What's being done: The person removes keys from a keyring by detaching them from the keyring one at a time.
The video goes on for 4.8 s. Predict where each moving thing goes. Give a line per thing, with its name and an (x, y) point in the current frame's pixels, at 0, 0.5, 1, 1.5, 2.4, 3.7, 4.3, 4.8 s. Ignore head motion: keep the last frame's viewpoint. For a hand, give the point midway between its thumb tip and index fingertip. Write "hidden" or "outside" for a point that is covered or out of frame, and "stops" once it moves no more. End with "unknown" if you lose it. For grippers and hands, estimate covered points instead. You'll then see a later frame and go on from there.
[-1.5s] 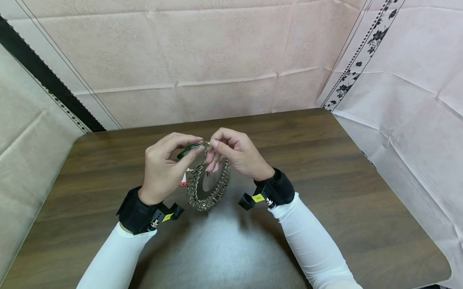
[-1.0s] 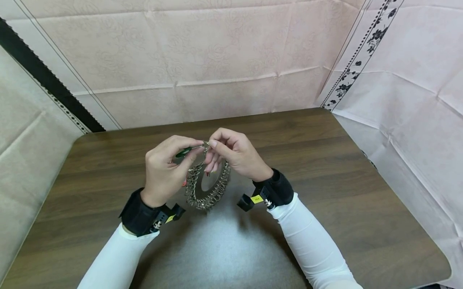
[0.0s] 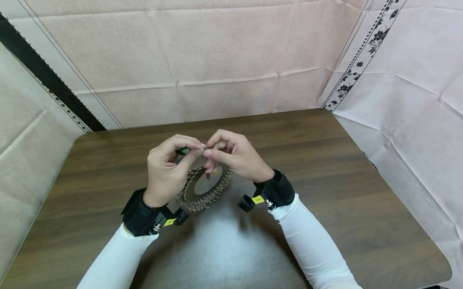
large metal key organizer ring: (205, 184) (209, 187) (210, 183) (210, 182) (213, 177) (208, 182) stops
key with green tag: (184, 150) (189, 146) (188, 151) (203, 153) (204, 156) hidden (203, 155) (201, 157)
right hand: (204, 153) (210, 153) (210, 152) (210, 151) (214, 142) (207, 152) (208, 151) (210, 149)

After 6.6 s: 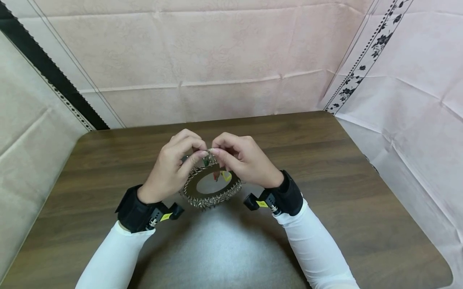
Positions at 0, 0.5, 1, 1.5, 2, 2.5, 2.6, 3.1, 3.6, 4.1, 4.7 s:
right hand: (211, 154) (213, 155) (213, 149) (213, 147) (211, 151) (212, 151) (212, 151) (212, 150) (212, 148) (212, 147) (219, 141)

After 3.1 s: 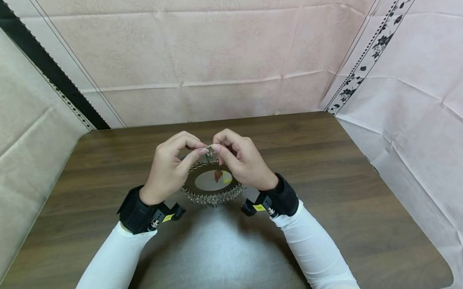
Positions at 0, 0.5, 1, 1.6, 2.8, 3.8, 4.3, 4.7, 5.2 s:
key with green tag: (207, 157) (207, 157) (206, 157) (206, 158) (185, 161) stops
key with red tag: (218, 175) (216, 175) (212, 176) hidden hidden (217, 171) (209, 170) (208, 172) (203, 168)
left hand: (203, 151) (203, 151) (202, 151) (203, 150) (188, 150) (190, 155) (203, 158) (207, 164) (201, 157)
right hand: (213, 150) (213, 148) (213, 147) (220, 141) (225, 136) (221, 141) stops

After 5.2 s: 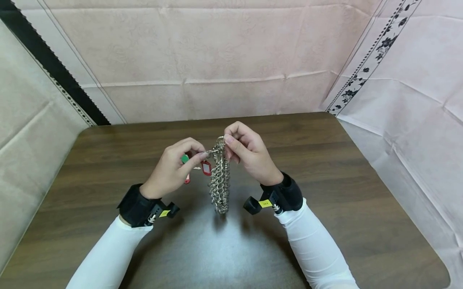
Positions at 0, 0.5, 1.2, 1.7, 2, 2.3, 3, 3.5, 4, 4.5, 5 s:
large metal key organizer ring: (220, 177) (219, 178) (222, 181) (226, 176) (228, 179) (224, 184) (213, 187) (214, 180) (214, 176) (215, 178) (216, 181)
key with red tag: (206, 167) (202, 161) (193, 166) (195, 167) (196, 169) (200, 168) (191, 153) (191, 150) (193, 149) (196, 147) (198, 146)
left hand: (204, 156) (200, 143) (205, 146) (204, 148) (208, 150) (211, 151) (209, 151) (207, 146) stops
right hand: (224, 139) (224, 142) (212, 169) (216, 151) (216, 150) (217, 152) (215, 156) (211, 154) (211, 152) (211, 150) (215, 151)

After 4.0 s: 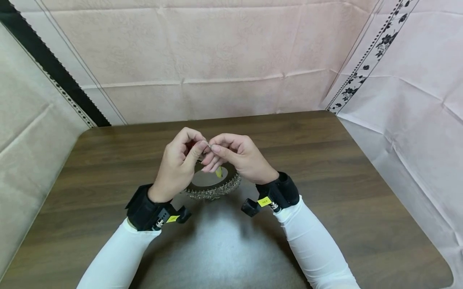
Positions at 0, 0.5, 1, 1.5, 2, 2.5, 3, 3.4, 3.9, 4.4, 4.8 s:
large metal key organizer ring: (211, 177) (212, 178) (213, 182) (212, 179) (213, 182) (211, 184) (208, 189) (210, 188) (212, 186) (214, 183) (210, 183)
key with red tag: (190, 149) (192, 148) (195, 146) (195, 143) (191, 149) hidden hidden hidden hidden (200, 147) (195, 149)
right hand: (208, 152) (208, 150) (212, 151) (212, 150) (212, 149) (210, 151) (209, 154) (209, 152) (209, 149) (211, 146) (211, 143)

